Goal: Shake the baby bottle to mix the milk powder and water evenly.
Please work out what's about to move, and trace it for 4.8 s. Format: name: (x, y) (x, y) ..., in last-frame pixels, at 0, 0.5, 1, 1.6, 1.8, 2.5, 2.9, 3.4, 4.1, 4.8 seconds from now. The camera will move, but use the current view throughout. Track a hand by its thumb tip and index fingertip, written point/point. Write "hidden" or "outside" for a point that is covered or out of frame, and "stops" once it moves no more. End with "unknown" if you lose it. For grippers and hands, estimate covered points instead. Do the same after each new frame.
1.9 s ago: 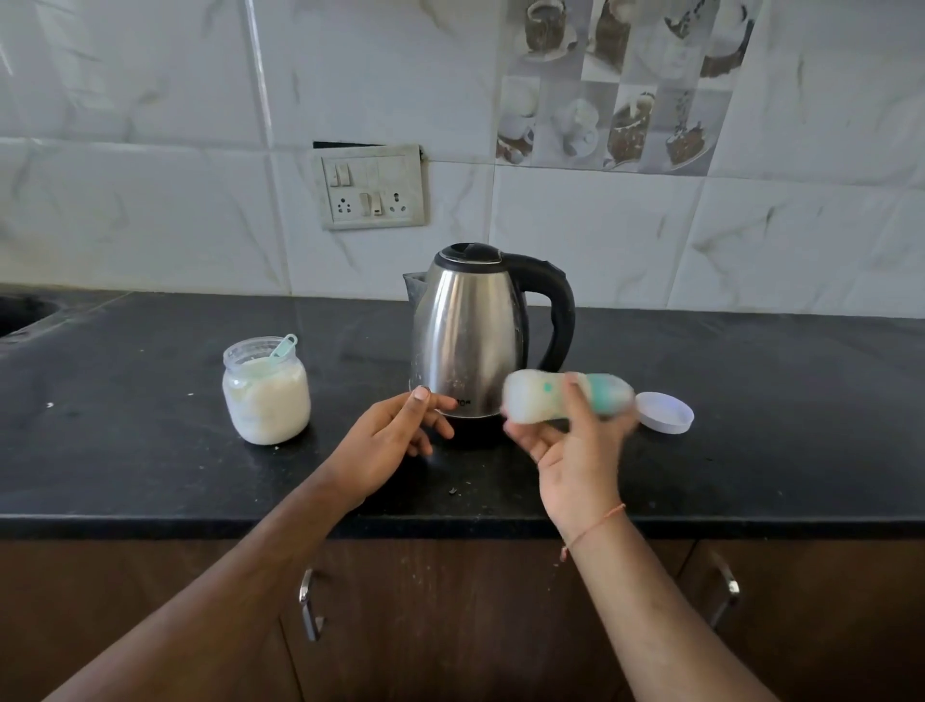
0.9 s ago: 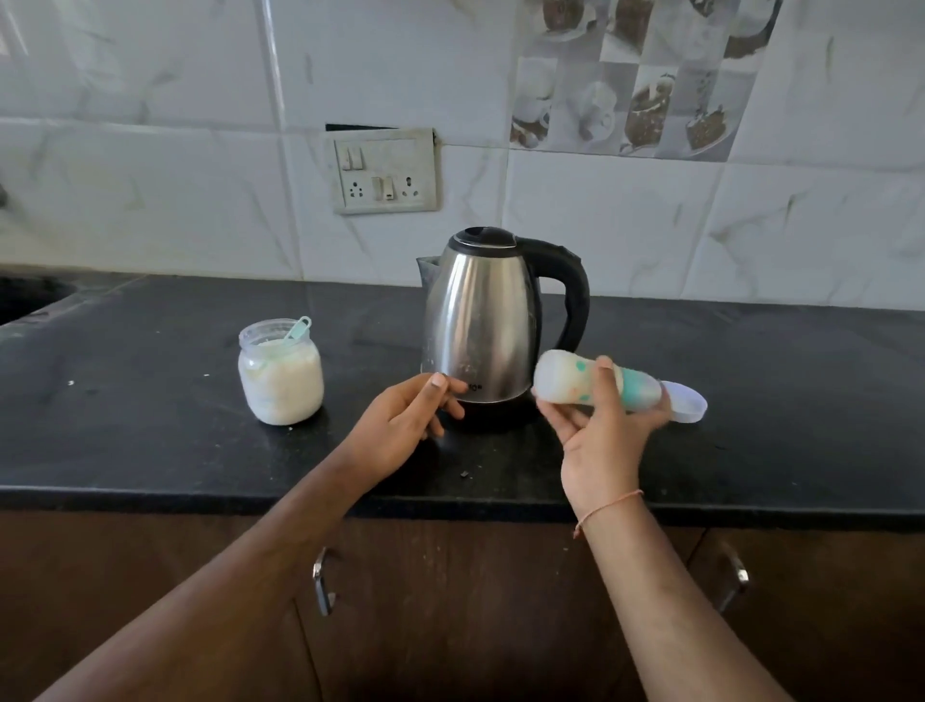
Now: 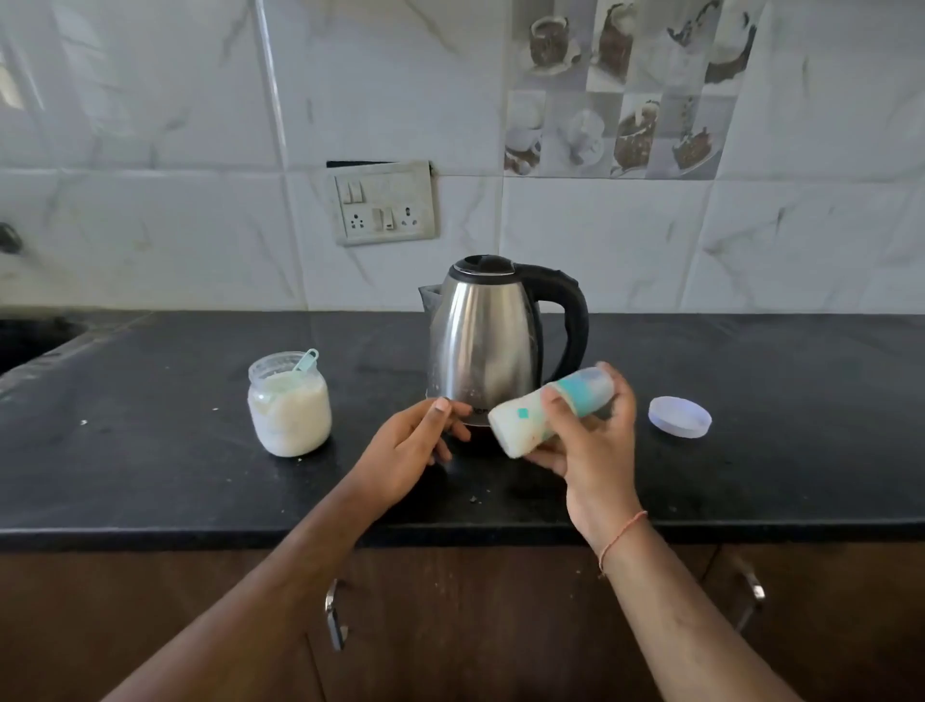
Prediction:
baby bottle with teal collar: (552, 410) (549, 412) (552, 411) (614, 402) (593, 398) (543, 414) (565, 406) (574, 405) (603, 401) (605, 403)
right hand: (553, 388)/(599, 369) (551, 392)/(592, 369) (553, 389)/(595, 368) (602, 378)/(638, 381) (587, 381)/(630, 375) (550, 389)/(587, 368) (569, 381)/(605, 366) (576, 383)/(611, 371) (594, 379)/(630, 373) (587, 379)/(626, 372)

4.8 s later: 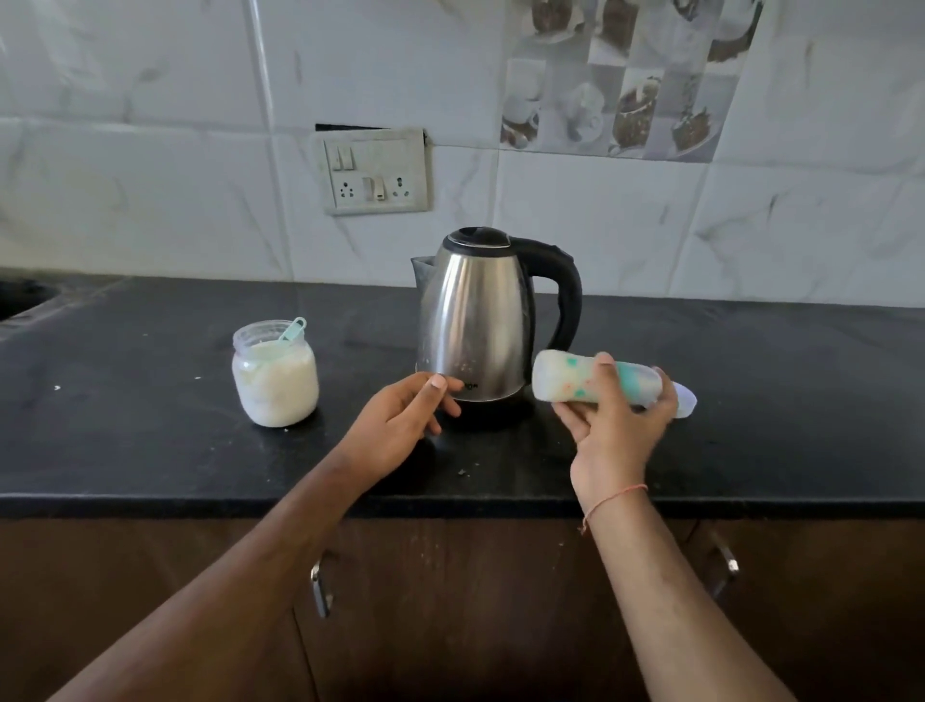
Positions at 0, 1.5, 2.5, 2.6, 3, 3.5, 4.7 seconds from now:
baby bottle with teal collar: (596, 381) (541, 443) (513, 386) (507, 380) (534, 374) (544, 382) (519, 400)
left hand: (437, 377)/(461, 387) (437, 370)/(459, 385) (483, 435)/(478, 411) (480, 435)/(478, 411) (464, 398)/(477, 418) (421, 361)/(454, 380) (432, 377)/(458, 390)
right hand: (579, 357)/(617, 351) (555, 397)/(495, 408) (493, 379)/(515, 358) (489, 370)/(510, 354) (526, 375)/(599, 330) (530, 379)/(590, 344) (529, 379)/(579, 357)

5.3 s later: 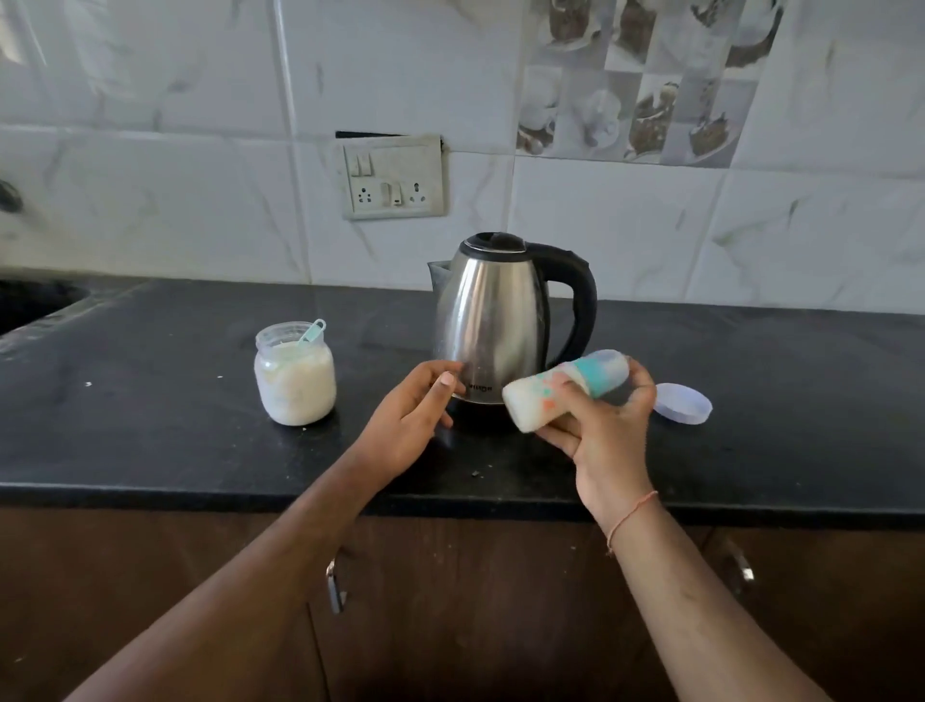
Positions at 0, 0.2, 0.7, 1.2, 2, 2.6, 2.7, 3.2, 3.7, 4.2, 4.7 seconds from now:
baby bottle with teal collar: (565, 389) (529, 410) (535, 407) (561, 391) (561, 388) (549, 393) (624, 380) (618, 377) (613, 376) (506, 391) (472, 369)
left hand: (446, 374)/(463, 371) (448, 377)/(463, 369) (451, 384)/(469, 376) (453, 380)/(470, 377) (449, 380)/(466, 377) (442, 377)/(464, 374) (443, 377)/(465, 374) (443, 376)/(464, 374) (443, 375)/(463, 374) (503, 456)/(491, 410) (464, 411)/(478, 417)
right hand: (558, 379)/(613, 360) (540, 388)/(585, 362) (545, 387)/(590, 363) (563, 373)/(611, 355) (564, 372)/(610, 353) (554, 375)/(597, 355) (612, 363)/(655, 367) (607, 364)/(649, 363) (600, 364)/(640, 360) (495, 379)/(550, 313) (490, 411)/(496, 353)

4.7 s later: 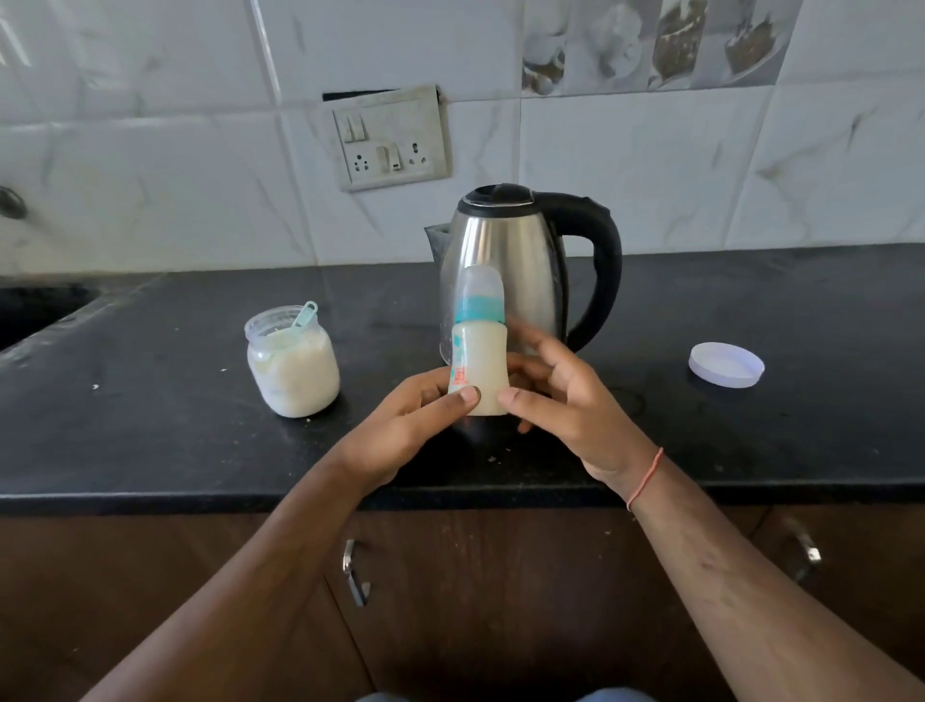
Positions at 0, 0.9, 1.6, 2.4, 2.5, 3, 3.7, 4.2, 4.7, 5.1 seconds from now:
baby bottle with teal collar: (480, 344) (479, 369) (572, 330) (664, 347) (601, 357) (672, 354) (577, 371) (565, 376) (578, 368) (565, 372)
left hand: (473, 392)/(491, 397) (497, 394)/(500, 405) (437, 341)/(499, 393) (429, 343)/(475, 366) (441, 350)/(481, 371) (467, 367)/(500, 385) (492, 393)/(507, 421) (479, 377)/(501, 401) (455, 355)/(484, 380) (500, 407)/(496, 365)
right hand: (502, 390)/(506, 323) (456, 450)/(501, 303) (556, 339)/(640, 278) (637, 334)/(702, 326) (597, 343)/(656, 309) (652, 337)/(711, 329) (568, 362)/(622, 313) (570, 356)/(616, 313) (578, 352)/(625, 313) (551, 367)/(598, 305)

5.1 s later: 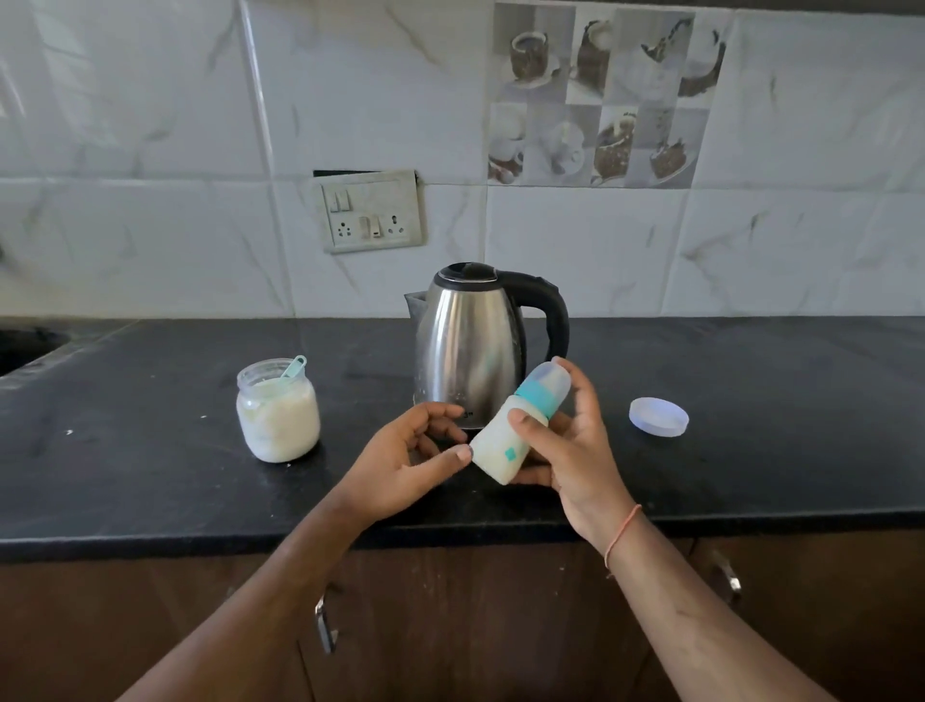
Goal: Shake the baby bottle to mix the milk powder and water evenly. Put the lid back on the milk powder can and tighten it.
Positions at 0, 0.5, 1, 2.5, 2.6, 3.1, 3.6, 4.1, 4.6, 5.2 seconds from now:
baby bottle with teal collar: (522, 421) (484, 404) (499, 392) (619, 387) (616, 387) (608, 392) stops
clear jar of milk powder: (277, 412) (277, 412) (277, 412) (277, 412) (277, 412) (277, 412) (277, 412) (277, 412) (277, 412) (375, 427)
round white plastic lid: (658, 417) (658, 417) (658, 417) (658, 417) (658, 417) (658, 417) (666, 434) (504, 444) (498, 438) (503, 435)
left hand: (467, 451)/(464, 414) (468, 452)/(475, 428) (462, 415)/(508, 426) (425, 438)/(424, 407) (424, 439)/(424, 407) (422, 434)/(423, 405) (423, 440)/(425, 408) (405, 425)/(405, 411) (325, 408)/(197, 379) (414, 469)/(358, 398)
right hand: (510, 416)/(548, 365) (512, 394)/(529, 344) (518, 398)/(494, 369) (614, 406)/(621, 372) (612, 405)/(619, 370) (627, 419)/(664, 373) (628, 431)/(678, 405) (495, 471)/(520, 395) (497, 471)/(517, 394) (497, 468)/(525, 395)

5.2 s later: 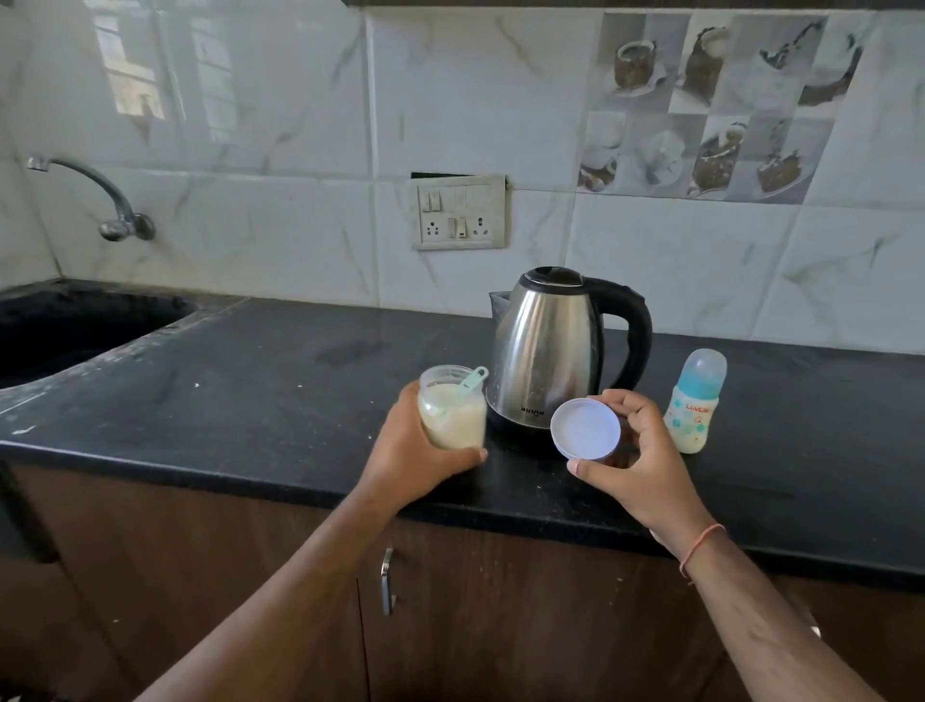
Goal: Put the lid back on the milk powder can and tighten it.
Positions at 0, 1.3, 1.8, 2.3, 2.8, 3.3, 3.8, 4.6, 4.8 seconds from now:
clear jar of milk powder: (452, 412) (529, 433) (529, 435) (530, 436) (530, 434) (529, 436) stops
round white plastic lid: (585, 430) (535, 388) (531, 394) (527, 393) (532, 396) (529, 394) (530, 396) stops
left hand: (485, 457)/(438, 385) (557, 494)/(526, 413) (559, 493)/(528, 410) (558, 492)/(525, 414) (559, 493)/(527, 414) (561, 492)/(520, 413) (560, 492)/(520, 412) (561, 497)/(530, 417) (561, 491)/(532, 406)
right hand: (565, 468)/(600, 401) (548, 420)/(504, 359) (549, 422)/(501, 373) (516, 424)/(524, 385) (540, 421)/(513, 376) (502, 411)/(516, 368) (517, 413)/(502, 352) (505, 415)/(508, 386) (508, 415)/(502, 385)

